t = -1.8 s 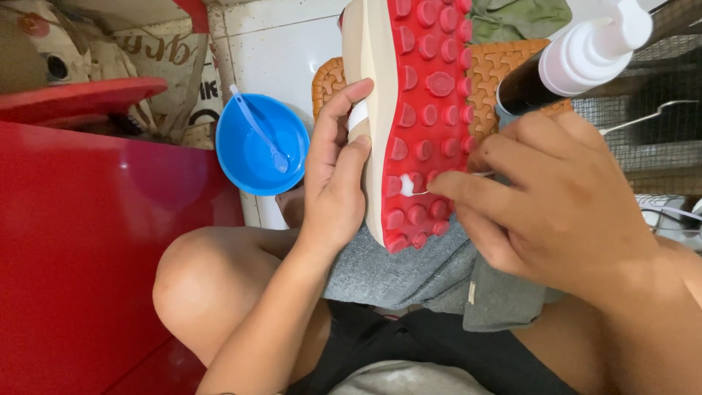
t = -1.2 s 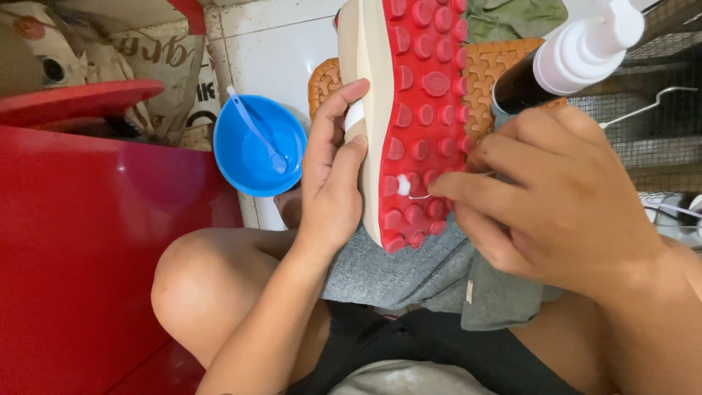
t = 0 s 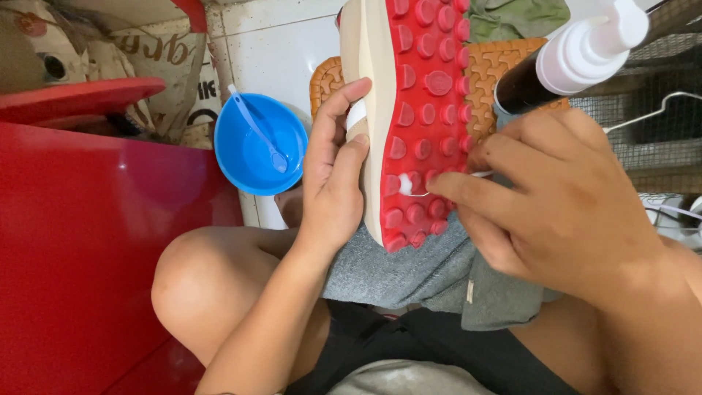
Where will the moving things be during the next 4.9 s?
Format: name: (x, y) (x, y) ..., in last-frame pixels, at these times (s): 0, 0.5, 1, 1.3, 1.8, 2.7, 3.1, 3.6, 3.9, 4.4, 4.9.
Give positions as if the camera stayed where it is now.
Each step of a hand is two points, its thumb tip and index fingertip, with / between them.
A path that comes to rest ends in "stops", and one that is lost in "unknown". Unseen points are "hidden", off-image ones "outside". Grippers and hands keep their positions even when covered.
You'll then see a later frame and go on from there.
thin metal hooked pick: (483, 173) (479, 175) (478, 173) (480, 168) (483, 163) (485, 158) (485, 158) (485, 163) (484, 159) (485, 169) (483, 174)
right hand: (459, 180)/(439, 181) (456, 189)/(436, 183) (448, 186)/(431, 178) (454, 178)/(436, 170) (453, 172)/(426, 168) (459, 172)/(432, 167) (461, 175)/(431, 166) (475, 173)/(446, 167) (465, 174)/(432, 165) (456, 185)/(430, 177) (458, 191)/(436, 181)

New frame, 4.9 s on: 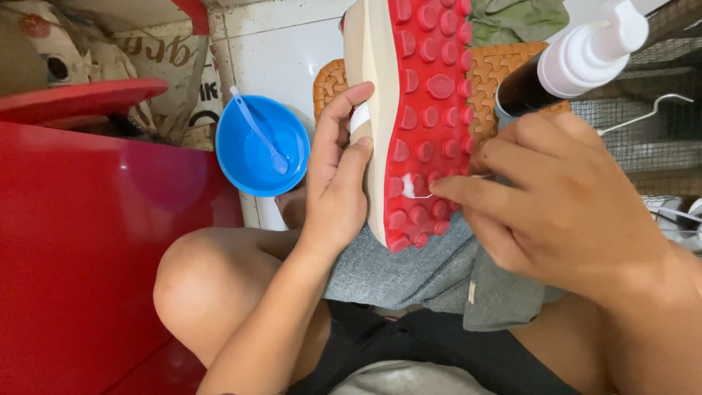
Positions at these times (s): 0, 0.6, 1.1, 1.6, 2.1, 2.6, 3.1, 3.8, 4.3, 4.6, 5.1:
thin metal hooked pick: (485, 176) (479, 178) (468, 182) (459, 183) (477, 174) (482, 174) (475, 180) (465, 195) (465, 197) (464, 196) (460, 199)
right hand: (460, 191)/(438, 182) (464, 186)/(434, 183) (455, 188)/(427, 190) (446, 193)/(415, 192) (455, 188)/(431, 180) (458, 185)/(442, 172) (450, 194)/(427, 189) (460, 211)/(428, 198) (463, 214)/(432, 198) (463, 214)/(431, 200) (455, 213)/(425, 203)

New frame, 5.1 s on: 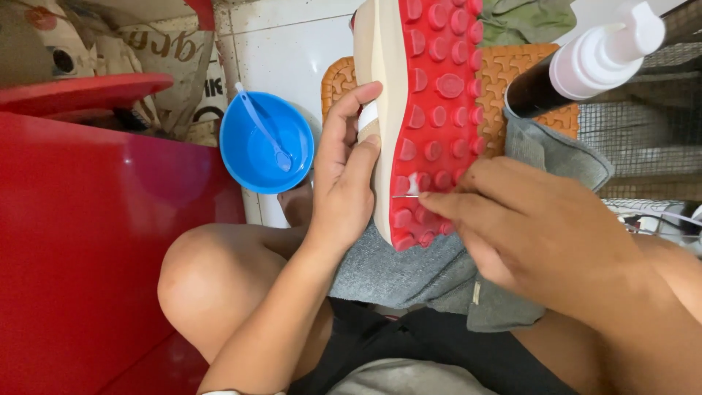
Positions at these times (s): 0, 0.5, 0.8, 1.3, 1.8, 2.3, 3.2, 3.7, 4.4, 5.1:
thin metal hooked pick: (467, 199) (466, 200) (465, 198) (463, 198) (477, 198) (474, 203) (479, 201) (480, 198) (482, 179) (478, 177)
right hand: (462, 213)/(432, 202) (458, 215)/(430, 204) (457, 211)/(430, 197) (458, 210)/(429, 197) (470, 215)/(439, 200) (463, 219)/(435, 206) (464, 216)/(443, 199) (467, 206)/(442, 193) (465, 185)/(442, 177) (452, 182)/(432, 171)

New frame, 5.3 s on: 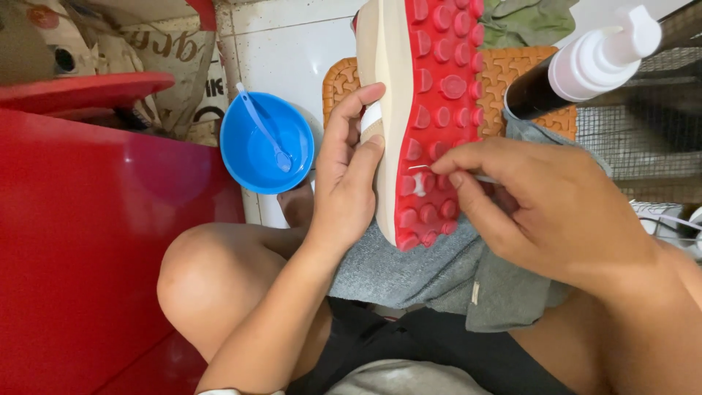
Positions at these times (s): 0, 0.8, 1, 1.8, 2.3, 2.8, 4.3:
thin metal hooked pick: (485, 179) (482, 178) (485, 181) (486, 181) (490, 179) (488, 194) (520, 120)
right hand: (459, 184)/(437, 173) (459, 184)/(438, 168) (467, 189)/(442, 176) (467, 189)/(445, 175) (469, 186)/(448, 170) (483, 193)/(459, 183) (541, 137)/(509, 103)

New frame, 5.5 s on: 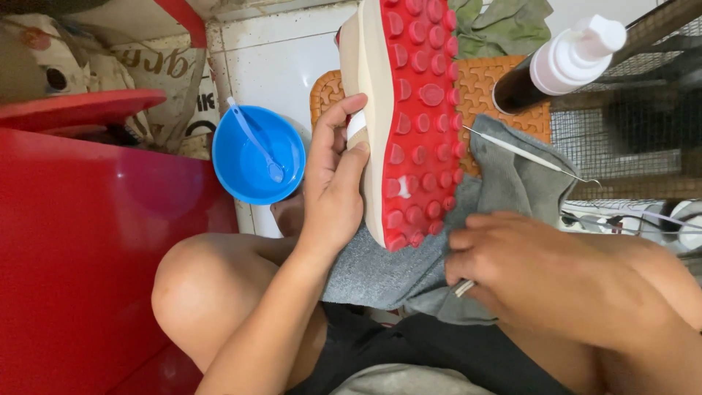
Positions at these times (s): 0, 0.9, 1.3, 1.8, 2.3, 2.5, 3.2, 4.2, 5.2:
thin metal hooked pick: (524, 155) (525, 145) (527, 162) (533, 271) (503, 147) (511, 151) stops
gray cleaning cloth: (439, 263) (467, 243) (466, 245) (446, 261) stops
right hand: (470, 289)/(475, 297) (518, 167)/(533, 145) (522, 167)/(533, 172) (535, 277)/(509, 279) (518, 149)/(534, 147) (466, 247)/(484, 238) (453, 187)/(445, 175) (485, 191)/(507, 183) (477, 189)/(490, 179)

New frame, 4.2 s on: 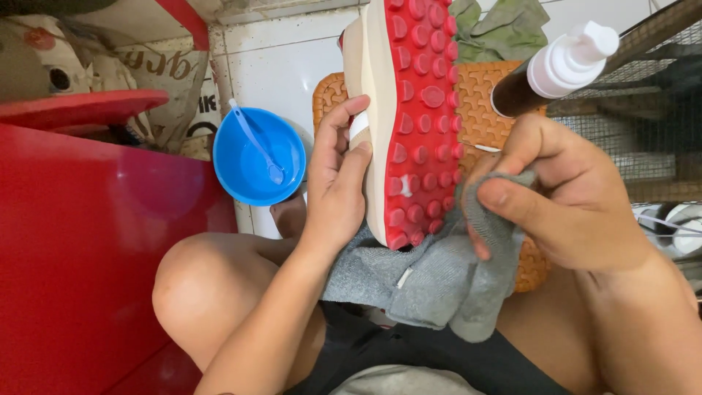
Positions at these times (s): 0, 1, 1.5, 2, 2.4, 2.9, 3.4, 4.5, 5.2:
gray cleaning cloth: (452, 267) (451, 265) (449, 265) (444, 269) (443, 269) (443, 273) (443, 271) (448, 268) (443, 278)
right hand: (486, 191)/(507, 183) (478, 189)/(490, 179) (454, 179)/(422, 163) (415, 183)/(410, 171) (420, 206)/(413, 181) (418, 224)/(406, 209) (430, 216)/(417, 199) (434, 205)/(424, 192) (410, 214)/(399, 206)

